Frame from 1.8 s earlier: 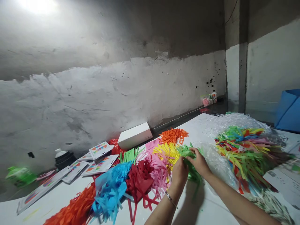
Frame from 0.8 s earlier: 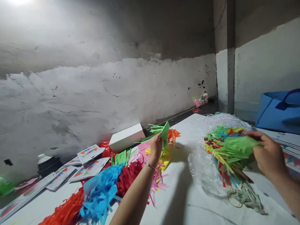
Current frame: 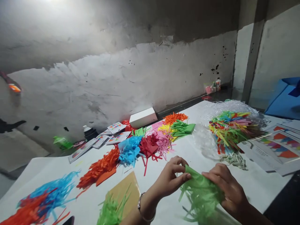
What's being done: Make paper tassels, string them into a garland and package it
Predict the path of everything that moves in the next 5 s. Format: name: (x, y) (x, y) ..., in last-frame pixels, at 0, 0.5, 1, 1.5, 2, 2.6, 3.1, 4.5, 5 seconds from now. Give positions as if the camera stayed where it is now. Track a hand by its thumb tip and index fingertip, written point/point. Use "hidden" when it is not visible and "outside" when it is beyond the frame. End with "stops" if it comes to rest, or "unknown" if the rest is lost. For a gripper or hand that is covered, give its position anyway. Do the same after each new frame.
light green fringed tissue sheet (tassel): (202, 191) (204, 211) (227, 180) outside (196, 214) (202, 211) (194, 208) (194, 215) outside
left hand: (193, 178)/(192, 183) (195, 206)/(197, 206) (219, 221)/(221, 211) outside outside (185, 215)/(187, 221) (190, 217)/(194, 213) (186, 218)/(184, 216) outside
right hand: (214, 184)/(205, 175) (220, 193)/(205, 184) (240, 170)/(226, 162) outside/(201, 218) (210, 218)/(208, 221) (217, 196)/(217, 184) (203, 222)/(195, 215) (200, 216)/(197, 220) (207, 218)/outside

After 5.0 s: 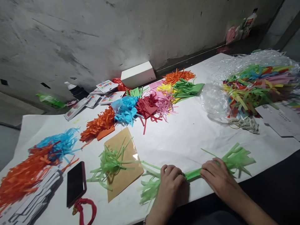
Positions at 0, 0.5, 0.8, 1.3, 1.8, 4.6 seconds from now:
left hand: (184, 176)/(186, 180) (179, 173)/(181, 175) (182, 176)/(186, 174) (183, 176)/(186, 180) (184, 175)/(188, 177) (167, 149)/(167, 151)
right hand: (204, 171)/(200, 176) (203, 165)/(202, 167) (197, 172)/(195, 178) (207, 175)/(201, 178) (206, 171)/(204, 176) unknown

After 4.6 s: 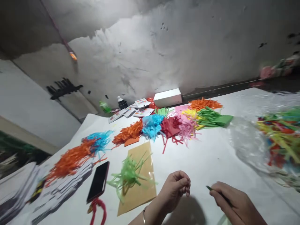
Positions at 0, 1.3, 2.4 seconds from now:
left hand: (190, 179)/(188, 182) (176, 179)/(177, 188) (177, 182)/(177, 187)

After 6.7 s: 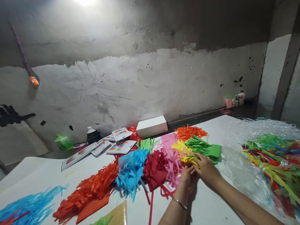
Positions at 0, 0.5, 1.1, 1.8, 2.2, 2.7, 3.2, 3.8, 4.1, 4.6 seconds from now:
yellow fringed tissue sheet: hidden (192, 161) (197, 158) (197, 155) (217, 145) (261, 210) hidden hidden outside outside
stack of yellow fringed tissue sheets: (185, 153) (184, 152) (185, 152) (187, 150) (181, 140) (193, 156) stops
left hand: (196, 166)/(194, 164) (196, 165)/(194, 165) (198, 163)/(199, 161) (193, 153)/(190, 151) (176, 137)/(173, 135) (219, 169)/(217, 161) outside unknown
right hand: (192, 164)/(192, 160) (193, 159)/(194, 156) (200, 156)/(201, 153) (201, 148)/(204, 146) (226, 139)/(229, 138) outside/(272, 216) outside outside unknown

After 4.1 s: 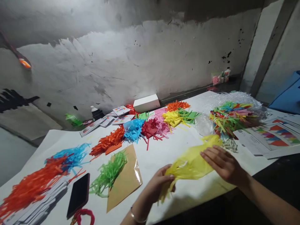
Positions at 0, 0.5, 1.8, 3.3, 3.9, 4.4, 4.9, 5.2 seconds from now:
yellow fringed tissue sheet: (193, 164) (182, 182) (185, 184) (181, 183) (180, 183) (181, 185) (180, 186) (180, 183)
left hand: (174, 176)/(177, 170) (183, 203)/(186, 196) (174, 191)/(179, 195) (171, 181)/(172, 185) (176, 181)/(176, 177) (174, 189)/(176, 190) (173, 183)/(173, 187) (175, 184)/(177, 186)
right hand: (211, 161)/(199, 155) (193, 190)/(182, 185) (192, 182)/(193, 187) (185, 172)/(187, 178) (181, 176)/(182, 181) (189, 181)/(185, 184) (184, 178)/(181, 181) (182, 181)/(180, 184)

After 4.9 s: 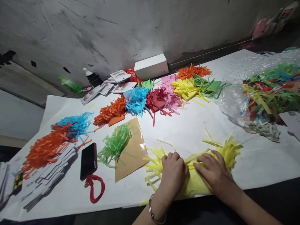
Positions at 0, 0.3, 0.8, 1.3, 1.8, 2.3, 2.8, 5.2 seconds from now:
yellow fringed tissue sheet: (193, 170) (193, 168) (196, 166) (197, 167) (196, 165) (211, 157) (231, 171) (239, 161)
left hand: (183, 164)/(183, 168) (186, 166)/(189, 169) (187, 167)/(189, 170) (188, 166)/(190, 168) (194, 167)/(193, 172) (197, 176)/(196, 156) (231, 190)/(243, 184) (256, 146)/(239, 141)
right hand: (200, 165)/(195, 167) (197, 167)/(194, 170) (206, 166)/(201, 170) (204, 162)/(202, 166) (201, 162)/(198, 169) unknown

